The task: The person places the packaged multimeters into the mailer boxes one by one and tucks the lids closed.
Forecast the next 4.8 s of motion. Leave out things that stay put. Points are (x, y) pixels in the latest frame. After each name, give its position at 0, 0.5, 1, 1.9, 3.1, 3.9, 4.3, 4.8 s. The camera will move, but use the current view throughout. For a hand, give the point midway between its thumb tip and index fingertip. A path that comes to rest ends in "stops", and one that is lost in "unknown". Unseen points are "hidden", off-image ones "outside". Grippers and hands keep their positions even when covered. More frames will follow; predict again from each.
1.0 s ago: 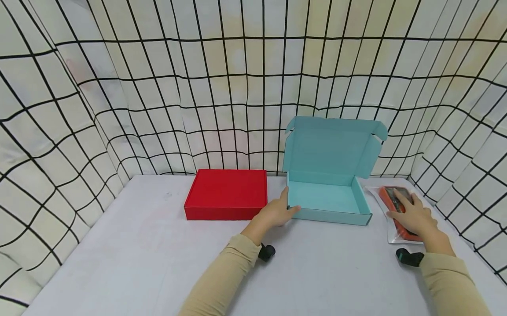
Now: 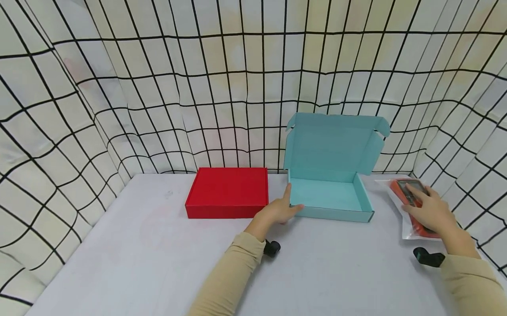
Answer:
orange multimeter in plastic bag: (415, 209) (426, 208) (423, 203) (382, 189) (334, 174) (329, 180) (327, 184) (326, 186)
right hand: (395, 193) (402, 191) (396, 188) (357, 182) (315, 180) (307, 188) (307, 190) (305, 193)

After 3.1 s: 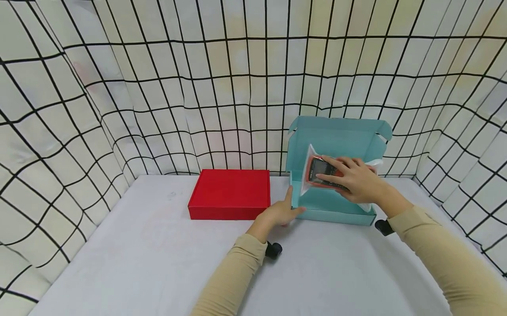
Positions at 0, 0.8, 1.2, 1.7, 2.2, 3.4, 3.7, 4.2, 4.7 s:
orange multimeter in plastic bag: (336, 176) (331, 182) (329, 186) (327, 188) (325, 190) (319, 192) stops
left hand: (287, 197) (287, 197) (288, 197) (287, 197) (287, 197) (287, 197) (287, 196) (277, 175) (276, 164)
right hand: (317, 182) (309, 190) (309, 193) (307, 195) (305, 195) (303, 195) (313, 192) (341, 168) (375, 155)

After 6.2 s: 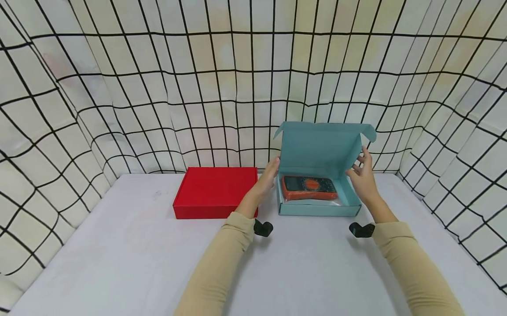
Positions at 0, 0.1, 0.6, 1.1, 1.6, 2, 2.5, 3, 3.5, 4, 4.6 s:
light blue mailer box: (319, 177) (319, 177) (315, 178) (315, 179) (315, 180) (315, 184) (316, 184) (315, 187) stops
left hand: (269, 159) (268, 160) (264, 162) (263, 162) (265, 163) (262, 166) (264, 161) (263, 165) (266, 171) (268, 177) (275, 180)
right hand: (345, 157) (345, 157) (340, 160) (342, 164) (342, 166) (344, 174) (354, 164) (352, 159) (350, 170) (347, 179) (338, 183)

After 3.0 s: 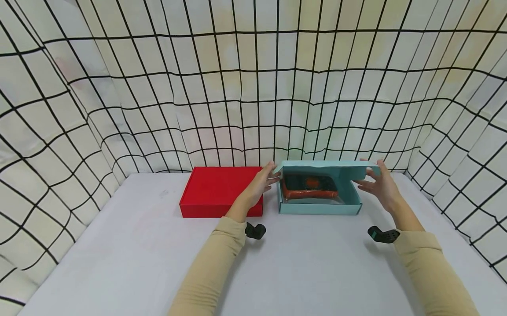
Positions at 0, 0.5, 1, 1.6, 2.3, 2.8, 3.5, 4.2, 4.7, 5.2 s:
left hand: (267, 165) (271, 170) (273, 176) (279, 180) (282, 189) (284, 190) (285, 196) unknown
right hand: (358, 158) (356, 169) (353, 178) (344, 182) (336, 190) (325, 191) (323, 196) (323, 196) (324, 197) (340, 206)

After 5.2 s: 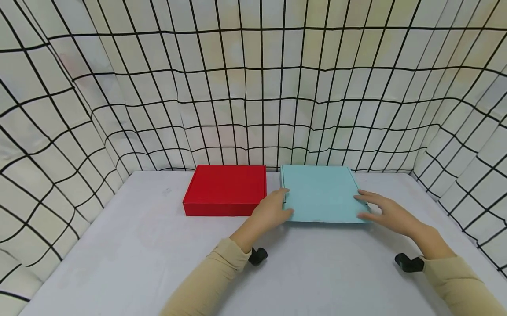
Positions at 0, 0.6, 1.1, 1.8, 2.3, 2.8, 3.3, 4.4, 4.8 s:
left hand: (281, 199) (276, 209) (277, 211) (278, 210) (277, 210) (279, 209) (278, 207) (291, 199) (291, 200)
right hand: (345, 206) (356, 215) (356, 218) (356, 218) (356, 219) (356, 220) (355, 218) (335, 203) (334, 204)

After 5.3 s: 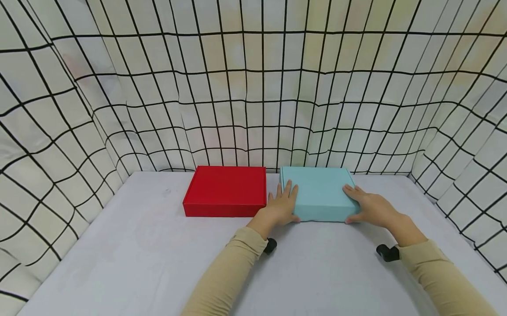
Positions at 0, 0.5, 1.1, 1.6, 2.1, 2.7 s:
right hand: (335, 204) (329, 202) (325, 201) stops

